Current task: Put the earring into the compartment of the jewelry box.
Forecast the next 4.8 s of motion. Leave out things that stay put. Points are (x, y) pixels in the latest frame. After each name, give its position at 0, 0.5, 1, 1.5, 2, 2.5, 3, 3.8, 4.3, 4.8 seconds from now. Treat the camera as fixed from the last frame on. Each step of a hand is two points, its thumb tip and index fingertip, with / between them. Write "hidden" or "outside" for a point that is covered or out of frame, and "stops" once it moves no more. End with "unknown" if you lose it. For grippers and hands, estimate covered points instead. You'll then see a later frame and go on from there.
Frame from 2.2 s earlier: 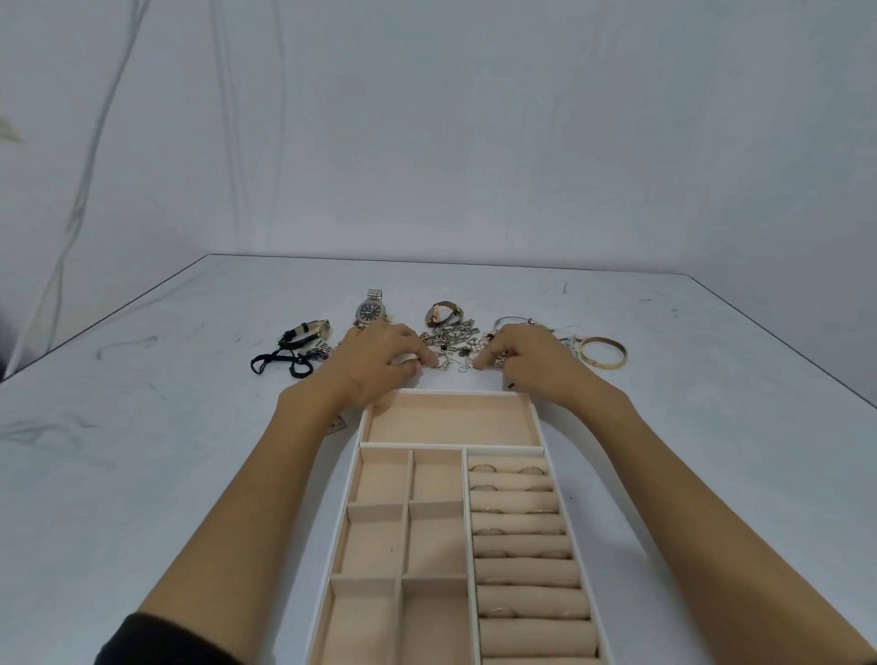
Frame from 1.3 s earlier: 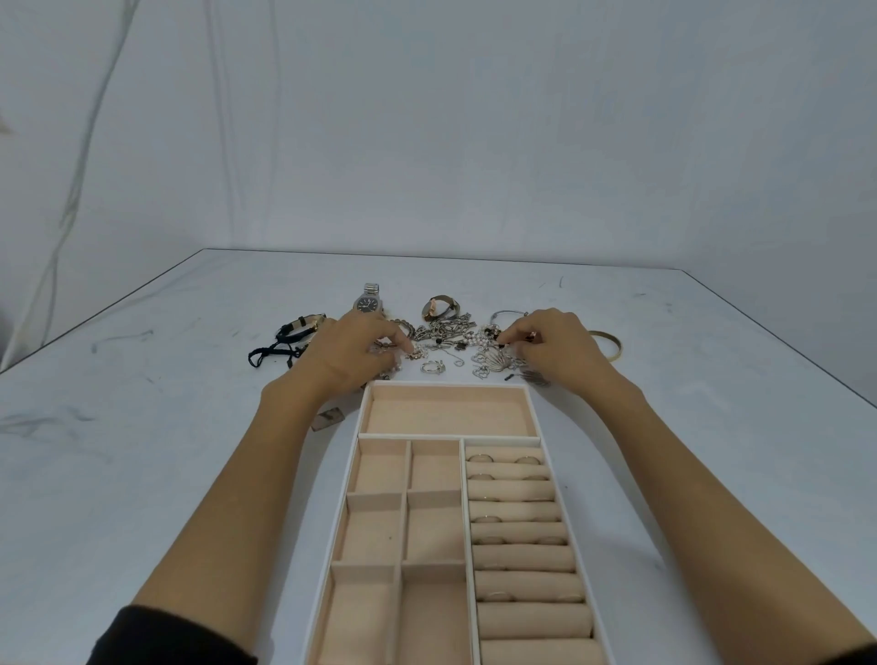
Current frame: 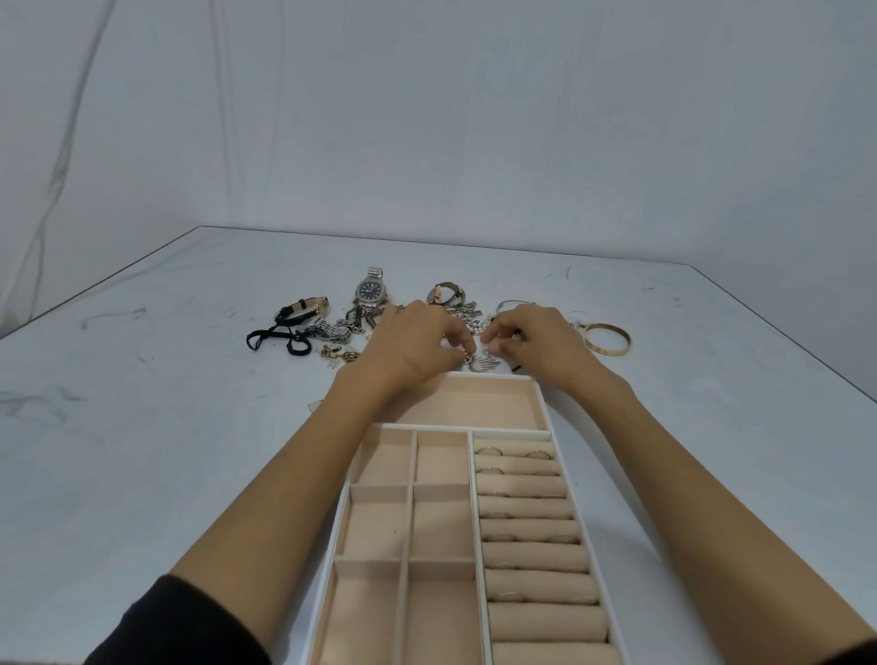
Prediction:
small silver hook earring: (484, 350) (494, 349) (509, 317) (511, 315) (494, 310) (446, 421) (430, 472) stops
long silver drop earring: hidden hidden hidden hidden (430, 314) hidden hidden (391, 338) (403, 430) (376, 461)
left hand: (466, 347)/(478, 342) (465, 352)/(466, 349) (462, 348)/(466, 342) (459, 346)/(465, 340) (432, 310)/(444, 307) (370, 301)/(378, 293) (364, 297)/(368, 292) (386, 341)/(398, 329) (406, 429)/(415, 411) (390, 454)/(401, 436)
right hand: (490, 342)/(481, 342) (505, 345)/(499, 344) (507, 311)/(514, 309) (513, 311)/(520, 308) (503, 306)/(500, 300) (454, 419)/(449, 405) (429, 467)/(419, 460) (548, 393)/(525, 370) (572, 460)/(580, 403) (570, 458)/(579, 401)

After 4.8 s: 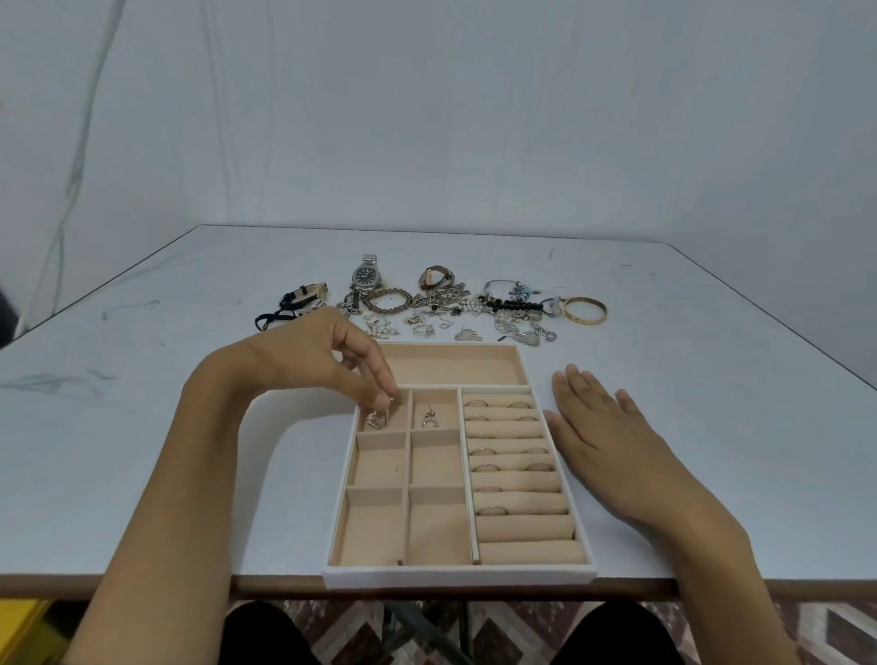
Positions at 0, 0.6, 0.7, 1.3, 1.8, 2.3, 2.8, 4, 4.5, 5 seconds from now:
silver palm-leaf earring: (467, 335) (467, 335) (467, 335) (467, 335) (467, 335) (464, 336) (446, 347) (435, 464) stops
beaded hoop earring: (423, 329) (423, 329) (423, 329) (423, 329) (411, 312) (398, 295) (374, 327) (382, 357) (391, 455) (390, 468)
left hand: (390, 407)/(399, 391) (396, 413)/(411, 392) (403, 390)/(417, 367) (405, 315)/(415, 306) (431, 325)/(424, 322) (398, 289)/(395, 292) (368, 322)/(371, 320) (385, 350)/(380, 343) (398, 478)/(382, 458) (399, 486)/(395, 467)
right hand: (548, 408)/(556, 362) (551, 411)/(557, 363) (551, 411)/(557, 363) (549, 408)/(555, 361) (532, 324)/(524, 324) (471, 325)/(458, 322) (445, 319)/(449, 332) (556, 415)/(551, 363) stops

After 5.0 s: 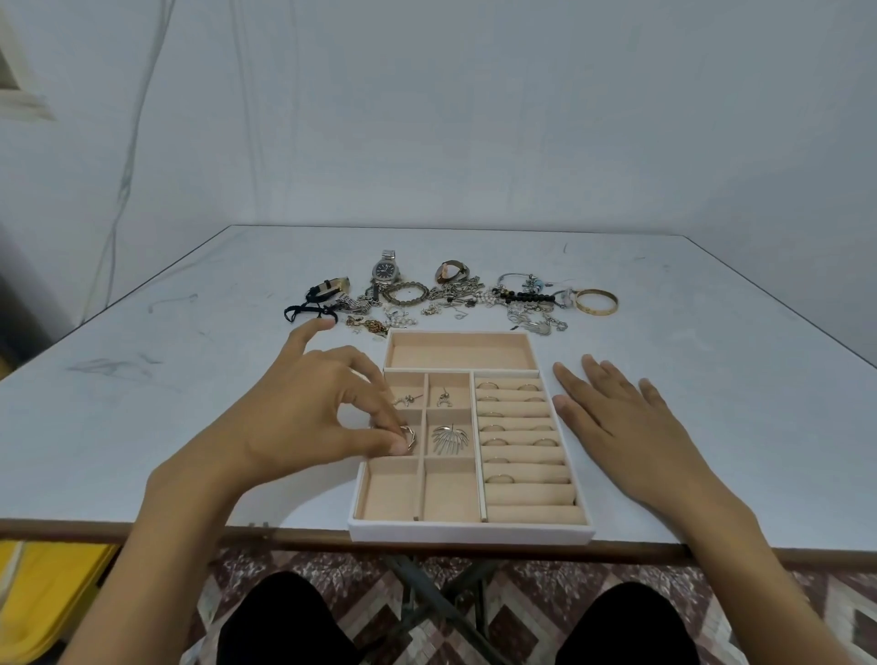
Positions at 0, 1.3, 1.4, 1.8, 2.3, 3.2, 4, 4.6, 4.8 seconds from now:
pearl chain with black charm: hidden hidden hidden hidden hidden (387, 273) (374, 243) stops
thin pearl bracelet: (397, 318) (397, 318) (397, 318) (397, 318) (397, 318) (397, 318) (396, 315) (413, 306) (435, 345)
left hand: (415, 452)/(411, 439) (425, 410)/(422, 404) (428, 415)/(422, 406) (376, 325)/(376, 326) (403, 319)/(404, 312) (379, 252)/(381, 257) (358, 214)/(359, 216) (343, 213)/(346, 215) (342, 213)/(346, 216)
right hand: (561, 395)/(557, 355) (562, 396)/(556, 355) (562, 395)/(556, 355) (562, 395)/(556, 354) (562, 394)/(557, 353) (429, 300)/(421, 296) (397, 311)/(399, 311) (417, 295)/(416, 295) (435, 330)/(436, 332)

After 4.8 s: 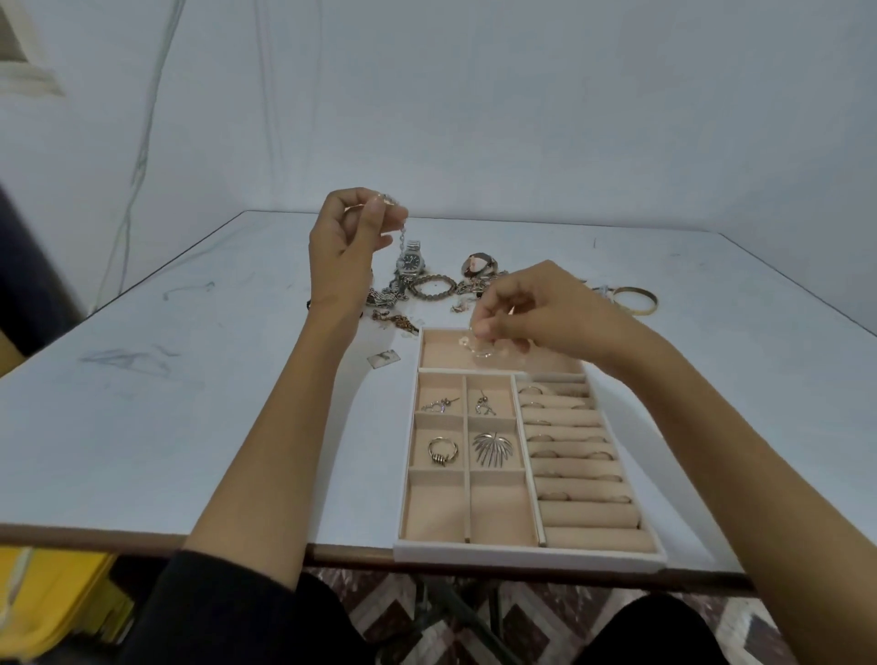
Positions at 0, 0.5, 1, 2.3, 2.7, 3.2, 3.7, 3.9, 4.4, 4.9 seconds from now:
pearl chain with black charm: (403, 236) (408, 248) (410, 251) (461, 264) (524, 317) (504, 356) (486, 366) (488, 377) (500, 393) (492, 401)
thin pearl bracelet: (477, 347) (489, 445) stops
left hand: (377, 201)/(380, 204) (382, 210)/(384, 214) (383, 210)/(387, 214) (436, 202)/(442, 207) (505, 243)/(512, 249) (491, 290)/(498, 291) (472, 309)/(479, 310) (481, 323)/(483, 326) (495, 352)/(496, 357) (502, 371)/(502, 372)
right hand: (475, 330)/(477, 332) (479, 424)/(478, 424) (486, 418)/(484, 425) (614, 407)/(603, 369) stops

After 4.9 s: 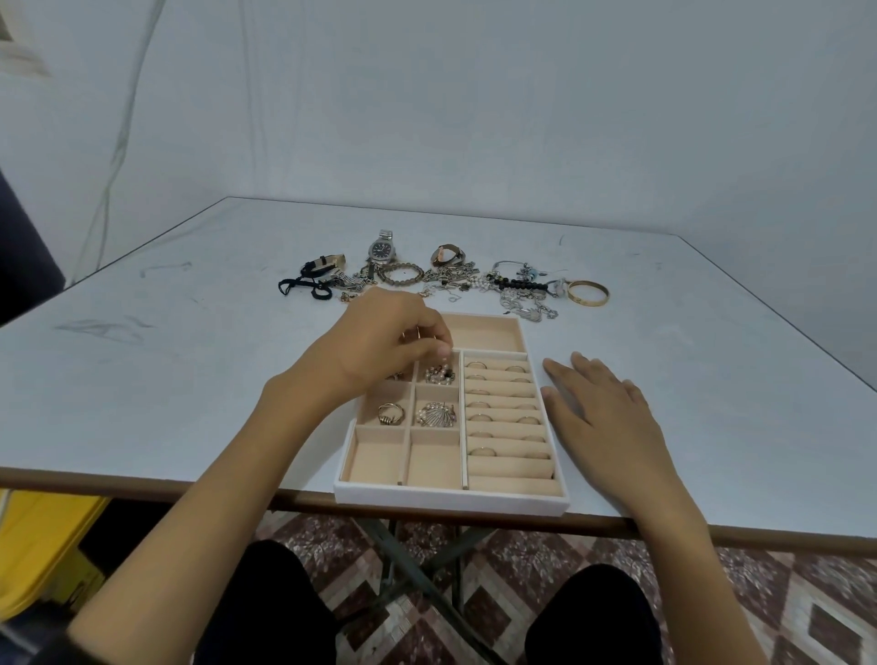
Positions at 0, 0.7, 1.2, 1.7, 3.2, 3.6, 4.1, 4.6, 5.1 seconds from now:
gold link chain: hidden hidden hidden hidden hidden (369, 278) (365, 277) (357, 259) (357, 255)
sparkly dangling earring: hidden hidden hidden hidden (420, 293) (420, 293) (428, 284) (438, 267) (451, 303)
left hand: (450, 346)/(451, 347) (447, 366)/(455, 360) (428, 353)/(452, 348) (447, 360)/(459, 358) (365, 287)/(382, 293) (364, 239)/(372, 240) (366, 238)/(373, 238) (363, 215)/(366, 212) (365, 184)/(367, 176)
right hand: (549, 383)/(547, 351) (548, 383)/(546, 351) (549, 383)/(547, 351) (548, 384)/(546, 352) (520, 324)/(511, 321) (430, 291)/(411, 283) (428, 276)/(425, 274) (443, 254)/(442, 255) (446, 286)/(446, 285)

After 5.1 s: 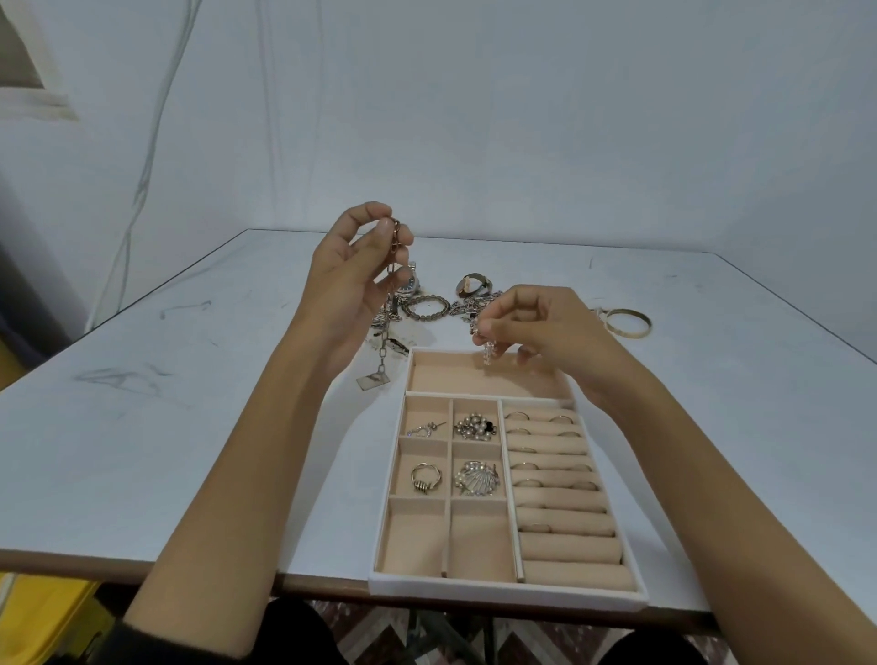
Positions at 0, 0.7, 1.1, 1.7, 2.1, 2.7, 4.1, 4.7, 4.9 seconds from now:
gold link chain: (388, 304) (415, 289) (417, 324) (421, 380) (437, 395) (428, 416) (428, 424) stops
sparkly dangling earring: (486, 346) (473, 357) (472, 359) (477, 359) (474, 360) (473, 363) (465, 375) (460, 376) (455, 376)
left hand: (393, 223)/(395, 215) (411, 195)/(415, 182) (422, 232)/(426, 220) (425, 298)/(433, 289) (437, 311)/(445, 301) (431, 363)/(442, 349) (433, 399)/(442, 395) (388, 373)/(413, 359) (383, 393)/(383, 363)
right hand: (481, 327)/(480, 326) (474, 341)/(457, 327) (472, 346)/(457, 343) (473, 345)/(460, 336) (472, 346)/(459, 335) (470, 347)/(456, 338) (466, 355)/(457, 343) (464, 359)/(457, 346) (456, 360)/(456, 347)

